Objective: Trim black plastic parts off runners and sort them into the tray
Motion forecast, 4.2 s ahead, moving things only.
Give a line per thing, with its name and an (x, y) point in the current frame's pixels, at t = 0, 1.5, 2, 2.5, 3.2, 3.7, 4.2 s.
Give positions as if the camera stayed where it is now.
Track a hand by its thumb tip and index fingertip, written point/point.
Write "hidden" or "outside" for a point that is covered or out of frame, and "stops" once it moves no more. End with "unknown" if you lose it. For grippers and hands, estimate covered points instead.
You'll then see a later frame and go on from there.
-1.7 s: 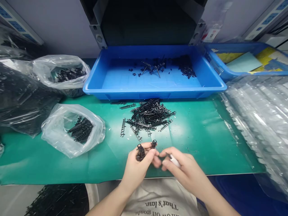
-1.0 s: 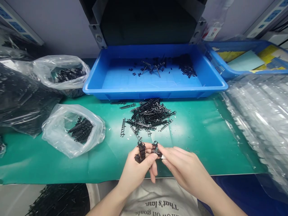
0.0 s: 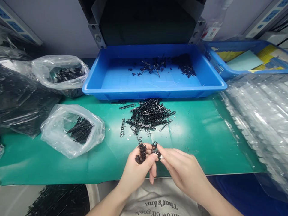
white utility knife: (163, 157) (173, 140) (172, 159) (176, 157) (164, 157) (164, 158) (161, 159)
black plastic ring strip: hidden (165, 131) (156, 149) (151, 157) (155, 151) stops
left hand: (154, 152)/(153, 153) (146, 149)/(148, 150) (152, 153)/(150, 150) (151, 150)/(150, 150) (155, 153)/(152, 158) (156, 153)/(153, 155) (153, 153)/(150, 155)
right hand: (166, 159)/(153, 146) (169, 141)/(169, 141) (161, 158)/(159, 154) (163, 154)/(159, 149) (165, 159)/(153, 149) (165, 160)/(155, 151) (163, 161)/(154, 150)

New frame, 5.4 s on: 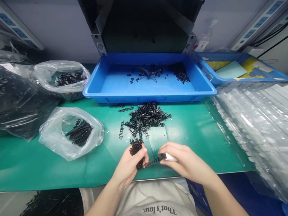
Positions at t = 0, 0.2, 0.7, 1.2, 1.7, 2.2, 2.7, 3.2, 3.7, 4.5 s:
white utility knife: (170, 158) (167, 159) (162, 157) (160, 159) (157, 159) (158, 160) (159, 161) (172, 161) (174, 142) (189, 149)
bunch of black plastic strips: (137, 150) (147, 158) (143, 151) (144, 152) (142, 153) (143, 155) (144, 156) (142, 156) (56, 128) (74, 133)
black plastic ring strip: (154, 161) (157, 158) (155, 151) (154, 153) (152, 152) (153, 153) (153, 154) hidden hidden hidden
left hand: (148, 148)/(146, 154) (158, 163)/(156, 165) (154, 153)/(152, 158) (155, 155)/(152, 159) (152, 154)/(148, 164) (153, 156)/(149, 164) (153, 156)/(148, 164) (152, 156)/(148, 162) (74, 131)/(75, 126) (156, 110)/(150, 102)
right hand: (162, 159)/(160, 157) (158, 161)/(155, 159) (162, 158)/(152, 150) (161, 161)/(152, 151) (158, 161)/(151, 152) (160, 161)/(151, 152) (159, 163)/(150, 154) (161, 159)/(157, 152) (166, 140)/(164, 138) (181, 136)/(176, 137)

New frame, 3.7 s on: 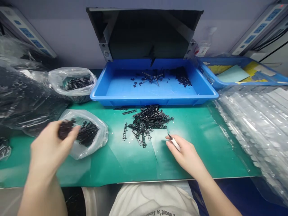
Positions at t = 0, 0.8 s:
white utility knife: (176, 144) (191, 151)
bunch of black plastic strips: (66, 128) (82, 134)
left hand: (82, 131)/(82, 127) (158, 113)/(152, 105)
right hand: (168, 141)/(166, 140) (183, 138)/(177, 139)

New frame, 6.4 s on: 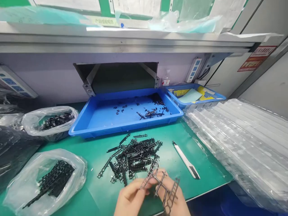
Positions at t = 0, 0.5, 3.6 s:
black plastic runner with parts: (161, 185) (149, 193) hidden
left hand: (143, 183)/(146, 182) (137, 186)/(140, 195) (149, 169)/(144, 177)
right hand: (157, 185)/(148, 185) (148, 192)/(140, 198) (168, 205)/outside

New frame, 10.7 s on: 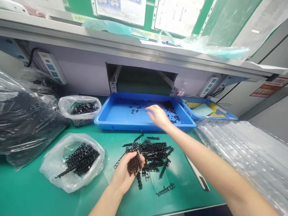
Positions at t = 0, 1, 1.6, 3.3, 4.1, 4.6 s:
handful of black plastic strips: (135, 164) (142, 169) (146, 170) hidden (141, 163) (151, 177)
black plastic runner with parts: hidden (156, 154) (166, 159) hidden hidden hidden
black plastic runner with parts: hidden hidden hidden hidden (167, 160) (169, 175)
left hand: (137, 153)/(138, 154) (148, 157)/(148, 157) (154, 163)/(153, 166) unknown

